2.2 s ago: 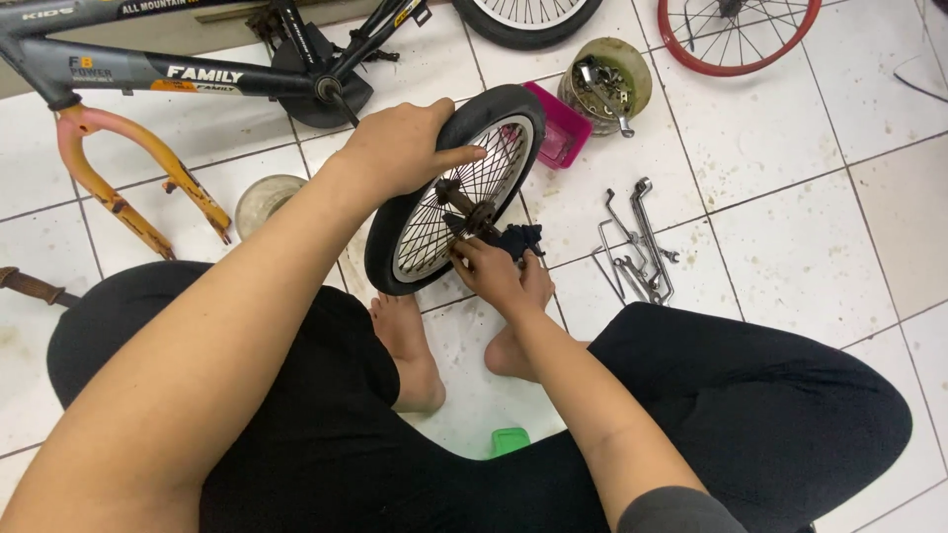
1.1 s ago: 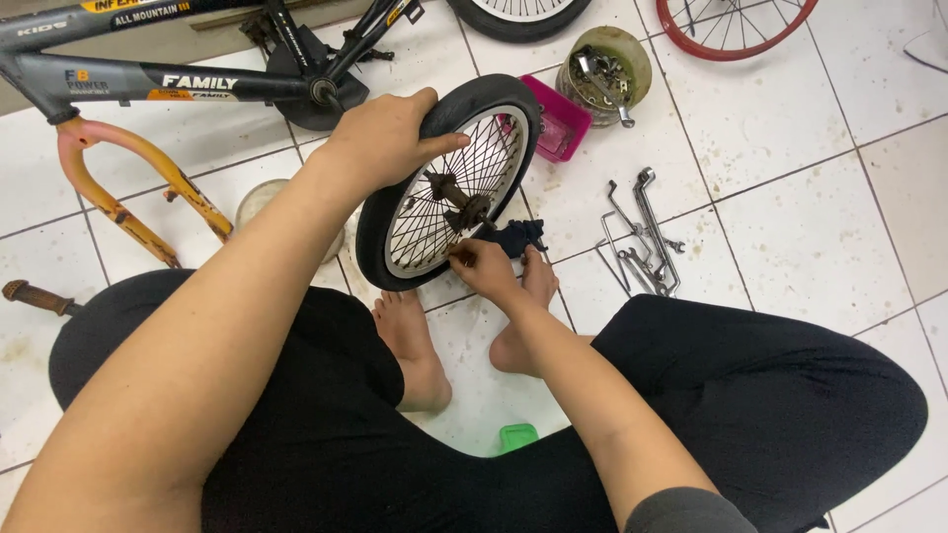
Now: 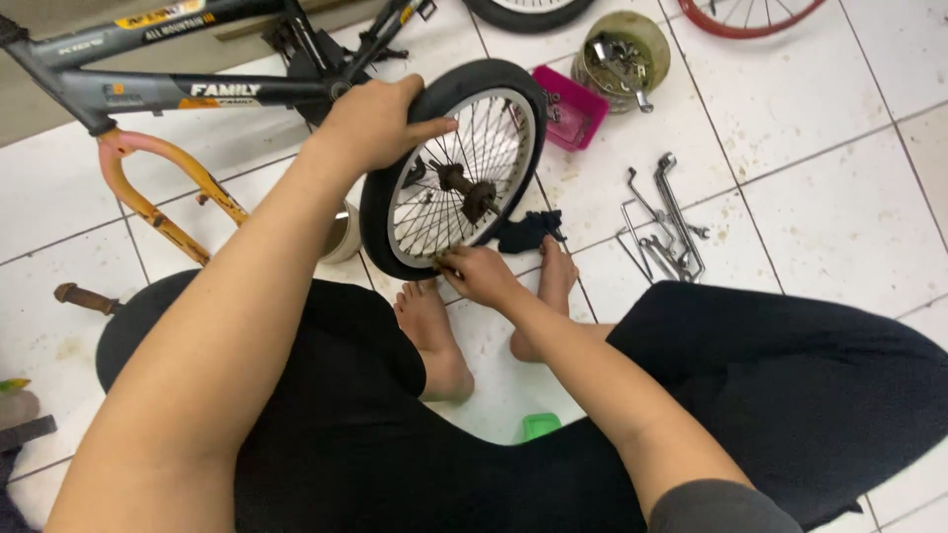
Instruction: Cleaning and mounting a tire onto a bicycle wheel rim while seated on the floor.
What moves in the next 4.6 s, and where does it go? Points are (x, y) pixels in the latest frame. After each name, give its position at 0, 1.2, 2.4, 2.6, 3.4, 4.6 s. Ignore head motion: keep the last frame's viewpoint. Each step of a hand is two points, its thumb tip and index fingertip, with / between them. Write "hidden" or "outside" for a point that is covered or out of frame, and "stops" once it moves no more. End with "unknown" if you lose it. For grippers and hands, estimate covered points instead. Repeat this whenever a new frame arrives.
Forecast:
small bicycle wheel with black tire and white rim: (453, 172) (471, 182) (478, 195) (475, 194) (459, 172) (471, 179)
small brown scrubbing pad: (444, 262) (426, 258) (574, 104) (564, 113) (493, 109) (424, 184)
left hand: (455, 128)/(416, 109) (471, 108)/(443, 136) (496, 138)/(462, 136) (493, 154)/(470, 119) (451, 137)/(430, 92) (481, 87)/(471, 96)
right hand: (442, 270)/(438, 266) (423, 255)/(416, 263) (580, 106)/(578, 112) (567, 116)/(564, 122) (486, 121)/(498, 107) (407, 187)/(420, 177)

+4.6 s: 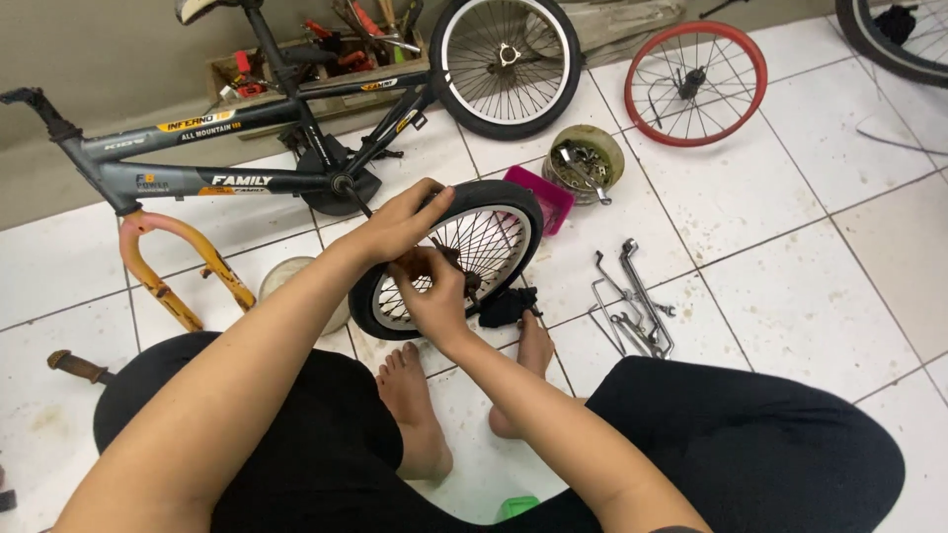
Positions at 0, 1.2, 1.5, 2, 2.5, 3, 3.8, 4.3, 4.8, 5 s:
small brown scrubbing pad: (406, 264) (402, 262) (385, 324) (456, 318) (524, 253) (410, 260) (529, 230) (513, 256) (485, 297) (474, 310)
left hand: (455, 187)/(449, 192) (442, 194)/(436, 199) (438, 194)/(433, 198) (454, 209)/(429, 196) (439, 184)/(430, 192) (420, 184)/(430, 203) (456, 218)/(435, 210) (440, 199)/(422, 203) (437, 182)/(422, 196) (447, 182)/(425, 194)
right hand: (391, 266)/(403, 258) (390, 264)/(396, 262) (382, 331)/(380, 331) (454, 325)/(453, 320) (525, 250)/(528, 248) (398, 265)/(405, 265) (521, 228)/(524, 226) (512, 256)/(514, 252) (481, 300)/(483, 292) (470, 314)/(465, 309)

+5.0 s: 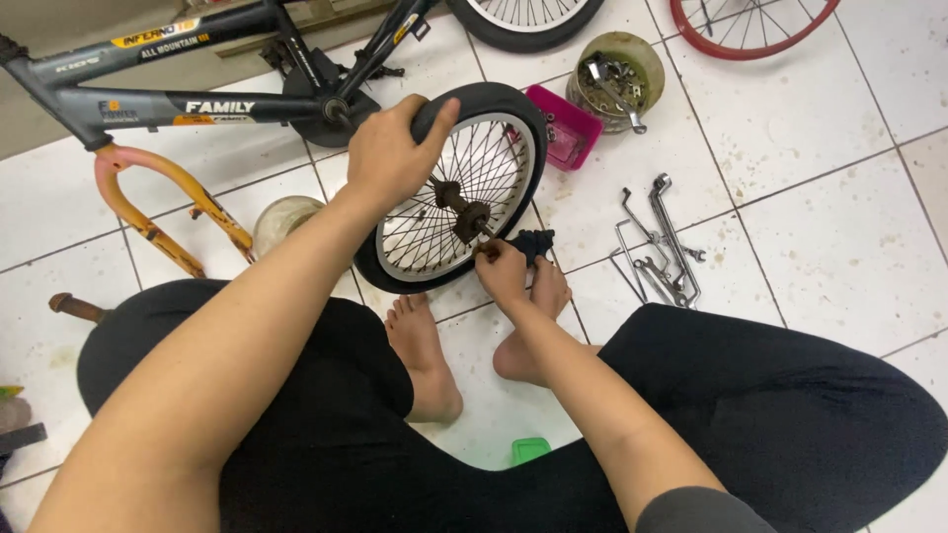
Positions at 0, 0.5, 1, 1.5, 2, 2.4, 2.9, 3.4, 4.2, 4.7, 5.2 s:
small brown scrubbing pad: (487, 250) (429, 276) (392, 262) (392, 218) (397, 215) (404, 217) (447, 183) (557, 105) (492, 134) (523, 135) (457, 143)
left hand: (456, 103)/(431, 119) (440, 112)/(427, 125) (443, 112)/(430, 125) (435, 97)/(440, 125) (444, 104)/(438, 122) (440, 100)/(442, 126) (457, 107)/(455, 135) (468, 147)/(434, 133) (456, 138)/(427, 127) (463, 146)/(429, 132) (444, 102)/(428, 135)
right hand: (482, 254)/(478, 249) (424, 276)/(428, 272) (389, 258)/(390, 253) (399, 211)/(396, 204) (389, 221)/(404, 209) (400, 211)/(401, 207) (443, 180)/(435, 186) (556, 117)/(558, 114) (488, 135)/(491, 137) (514, 138)/(517, 140) (453, 150)/(454, 148)

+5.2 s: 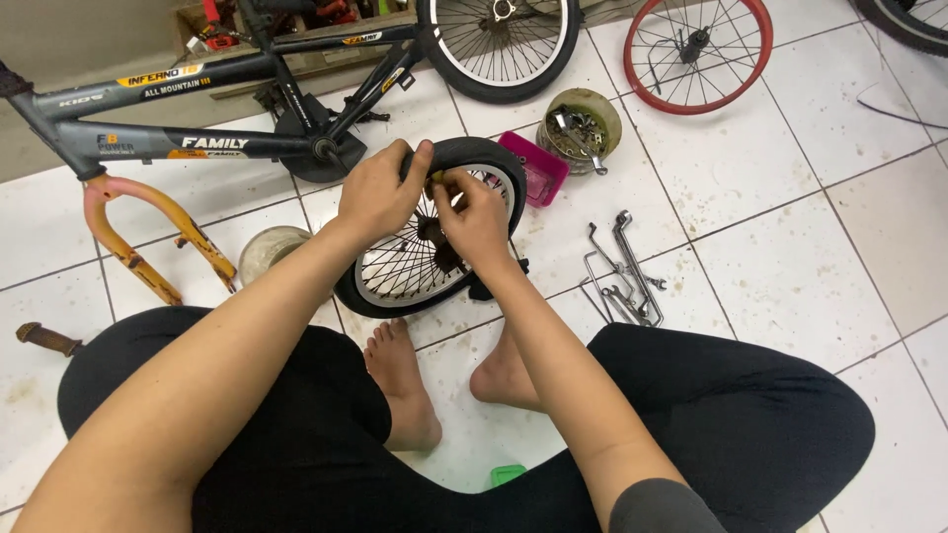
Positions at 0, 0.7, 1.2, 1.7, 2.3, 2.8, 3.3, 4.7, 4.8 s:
small brown scrubbing pad: (438, 181) (410, 229) (475, 176) (504, 190) (511, 189) (497, 179) (514, 212) (467, 276) (462, 282)
left hand: (428, 145)/(412, 174) (428, 138)/(418, 170) (460, 181)/(416, 174) (442, 186)/(413, 171) (442, 184)/(411, 168) (437, 183)/(409, 166) (436, 185)/(408, 166) (430, 175)/(403, 176) (437, 178)/(407, 176)
right hand: (435, 187)/(436, 185) (392, 222)/(394, 231) (473, 176)/(465, 177) (510, 186)/(507, 188) (509, 183)/(505, 187) (496, 175)/(494, 178) (512, 211)/(512, 212) (465, 278)/(462, 287) (458, 282)/(455, 291)

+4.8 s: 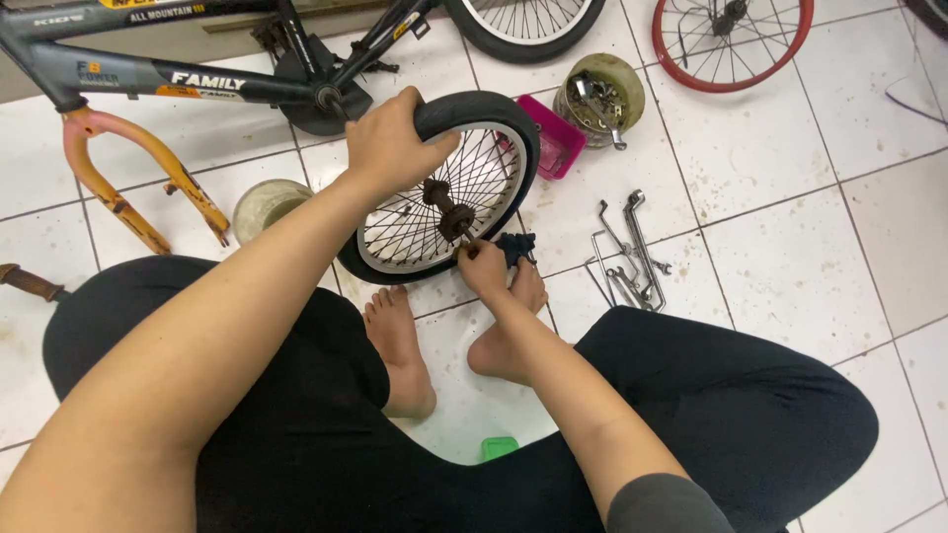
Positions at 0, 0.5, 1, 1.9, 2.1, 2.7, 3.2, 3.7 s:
small brown scrubbing pad: (468, 249) (422, 269) (381, 269) (404, 197) (425, 182) (478, 141) (510, 135) (574, 123)
left hand: (457, 134)/(424, 129) (456, 109)/(438, 122) (453, 111)/(439, 120) (476, 68)/(451, 124) (478, 75)/(453, 125) (482, 93)/(453, 132) (481, 139)/(443, 132) (449, 132)/(416, 129)
right hand: (463, 248)/(460, 257) (419, 268)/(415, 274) (379, 263)/(374, 273) (407, 188)/(399, 192) (427, 170)/(421, 174) (487, 133)/(483, 136) (520, 131)/(515, 133) (584, 131)/(583, 140)

